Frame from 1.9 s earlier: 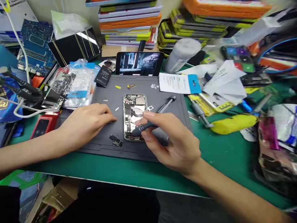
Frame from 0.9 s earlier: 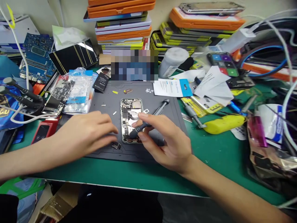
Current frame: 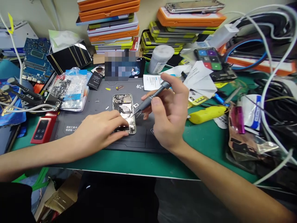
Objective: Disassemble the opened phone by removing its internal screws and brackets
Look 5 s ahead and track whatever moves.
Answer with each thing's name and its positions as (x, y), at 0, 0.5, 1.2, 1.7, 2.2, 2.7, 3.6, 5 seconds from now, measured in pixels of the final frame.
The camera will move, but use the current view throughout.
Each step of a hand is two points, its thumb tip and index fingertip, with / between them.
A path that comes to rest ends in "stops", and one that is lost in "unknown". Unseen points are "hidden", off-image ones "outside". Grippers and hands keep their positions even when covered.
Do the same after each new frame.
grey precision screwdriver: (148, 101) (150, 100) (146, 101) (145, 101) (144, 102) (123, 119) (139, 106) (134, 117)
left hand: (126, 133)/(126, 127) (129, 133)/(129, 126) (130, 131)/(130, 130) (128, 131)/(129, 131) (125, 141)/(131, 131) (131, 147)/(129, 131) (127, 143)/(128, 132) (131, 145)/(127, 133)
right hand: (155, 100)/(160, 76) (152, 101)/(159, 77) (148, 102)/(154, 80) (148, 101)/(153, 79) (147, 102)/(151, 82) (127, 124)/(124, 107) (143, 98)/(144, 90) (134, 111)/(132, 98)

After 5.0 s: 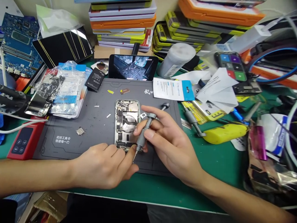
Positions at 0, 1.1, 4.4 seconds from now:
grey precision screwdriver: (144, 135) (145, 136) (158, 141)
left hand: (136, 167)/(132, 150) (131, 163)/(131, 152) (130, 162)/(136, 148)
right hand: (146, 128)/(142, 109) (146, 132)/(143, 110) (157, 146)/(161, 136)

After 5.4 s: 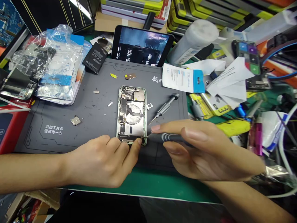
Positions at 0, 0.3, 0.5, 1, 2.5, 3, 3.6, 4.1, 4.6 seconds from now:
grey precision screwdriver: (171, 138) (172, 137) (173, 134) (172, 136) (173, 126) (125, 139) (127, 128) (162, 115) (155, 126)
left hand: (130, 156)/(139, 140) (133, 157)/(140, 143) (136, 159)/(138, 144) (135, 160)/(136, 146) (136, 169)/(139, 145) (138, 171)/(124, 151) (138, 171)/(136, 142) (133, 155)/(137, 141) (141, 161)/(136, 142)
right hand: (161, 138)/(187, 125) (169, 139)/(185, 125) (184, 144)/(199, 126) (180, 142)/(198, 127) (153, 131)/(180, 101) (141, 146)/(121, 147) (140, 136)/(124, 135) (172, 105)/(171, 85) (152, 127)/(154, 93)

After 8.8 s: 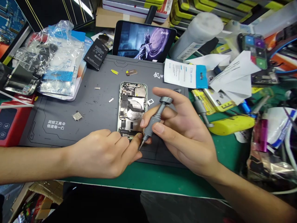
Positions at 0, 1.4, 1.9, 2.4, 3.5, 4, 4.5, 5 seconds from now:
grey precision screwdriver: (154, 121) hidden (163, 130) (157, 131) (157, 133) (155, 135) (153, 135) (164, 117)

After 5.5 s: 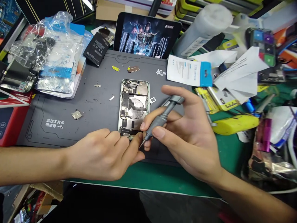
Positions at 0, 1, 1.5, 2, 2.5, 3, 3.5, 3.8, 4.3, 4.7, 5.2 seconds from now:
grey precision screwdriver: (160, 121) (158, 122) (165, 128) (174, 136) (168, 138) (166, 139) (168, 140) (168, 140) (168, 142) (168, 139) (240, 121)
left hand: (139, 156)/(136, 137) (140, 153)/(138, 138) (139, 159)/(144, 139) (138, 160)/(141, 141) (138, 159)/(142, 141) (137, 158)/(140, 142) (137, 158)/(140, 141) (137, 158)/(141, 140) (135, 157)/(136, 143) (134, 155)/(136, 143) (139, 154)/(143, 137)

